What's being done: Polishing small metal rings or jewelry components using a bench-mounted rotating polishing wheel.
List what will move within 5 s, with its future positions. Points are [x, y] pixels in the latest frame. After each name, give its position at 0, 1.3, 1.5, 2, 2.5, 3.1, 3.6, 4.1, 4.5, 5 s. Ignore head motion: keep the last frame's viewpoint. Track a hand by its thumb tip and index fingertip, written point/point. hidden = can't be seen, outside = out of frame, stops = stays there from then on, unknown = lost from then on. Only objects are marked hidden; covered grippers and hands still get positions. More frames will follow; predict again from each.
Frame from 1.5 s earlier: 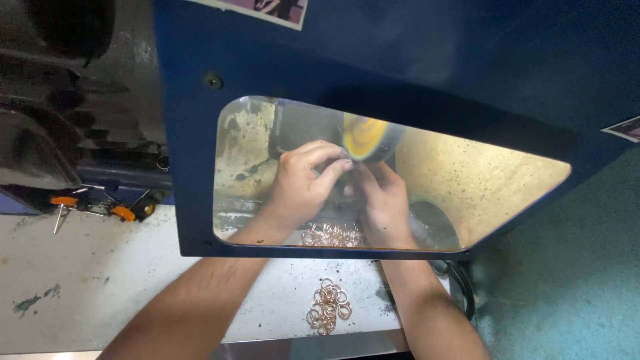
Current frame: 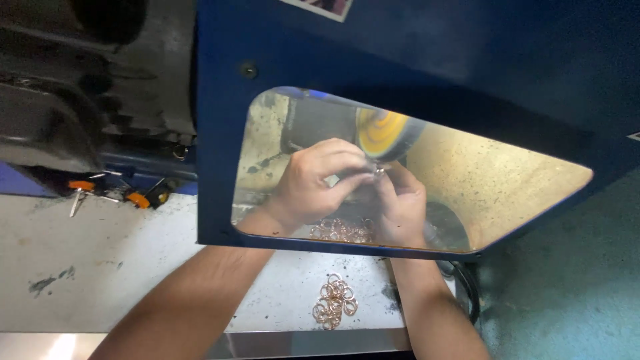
small metal ring: [379, 171] [379, 174] [372, 166] [367, 157] [383, 180] [369, 163] [367, 168] [365, 160] [368, 163] [369, 165]
left hand: [373, 172]/[371, 169] [372, 169]/[373, 169] [370, 160]/[370, 161] [367, 157]/[363, 156] [383, 180]/[381, 175] [369, 162]/[370, 162] [364, 172]/[362, 165] [370, 170]/[367, 164] [371, 168]/[369, 165] [364, 168]/[362, 165]
right hand: [372, 167]/[369, 165] [376, 174]/[375, 168] [372, 161]/[367, 168] [366, 155]/[367, 170] [382, 182]/[385, 179] [368, 168]/[364, 166] [372, 166]/[372, 166] [364, 169]/[360, 169] [370, 168]/[363, 164] [372, 168]/[370, 164]

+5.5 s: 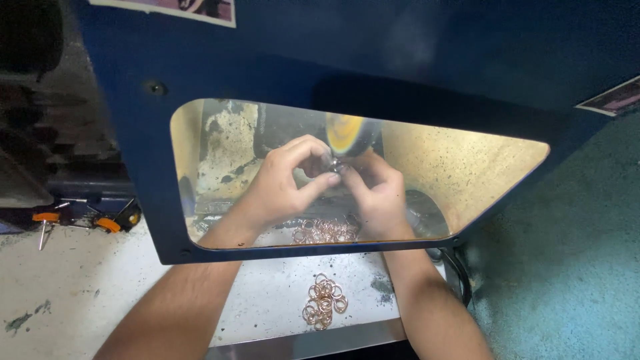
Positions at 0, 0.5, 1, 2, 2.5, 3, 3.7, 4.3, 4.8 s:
small metal ring: [336, 166] [333, 153] [338, 158] [339, 157] [337, 165] stops
left hand: [337, 176]/[331, 168] [341, 160]/[336, 160] [342, 162]/[342, 162] [339, 158]/[340, 157] [335, 168]/[332, 164] [332, 163]/[329, 157] [336, 169]/[331, 157] [339, 163]/[336, 160] [329, 163]/[330, 158]
right hand: [337, 166]/[336, 162] [336, 158]/[333, 161] [340, 164]/[335, 168] [332, 160]/[330, 158] [340, 164]/[339, 159] [335, 164]/[334, 159] [340, 164]/[339, 156] [344, 155]/[332, 154] [337, 165]/[336, 160]

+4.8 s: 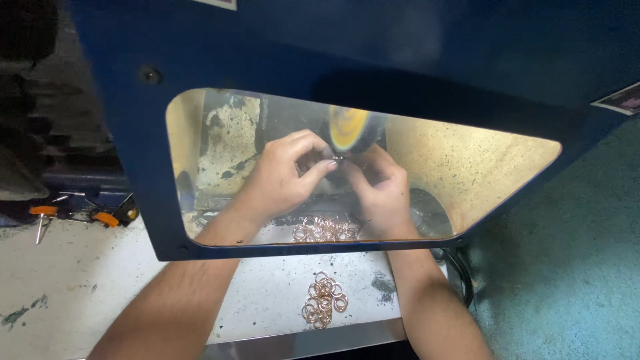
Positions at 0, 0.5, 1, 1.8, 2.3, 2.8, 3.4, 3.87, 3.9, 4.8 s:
small metal ring: [338, 159] [341, 166] [340, 170] [342, 164] [343, 159] [345, 158] [349, 162] [350, 163] [349, 161] [357, 159]
left hand: [332, 160]/[333, 155] [338, 171]/[336, 162] [338, 176]/[337, 164] [337, 163]/[337, 155] [340, 159]/[340, 160] [339, 160]/[342, 161] [342, 160]/[345, 164] [343, 162]/[344, 166] [343, 162]/[344, 166] [344, 164]/[349, 168]
right hand: [340, 162]/[338, 156] [346, 170]/[346, 164] [348, 170]/[346, 163] [345, 168]/[346, 164] [343, 160]/[343, 152] [344, 162]/[345, 156] [348, 165]/[349, 159] [352, 162]/[352, 159] [352, 162]/[352, 159] [359, 162]/[361, 155]

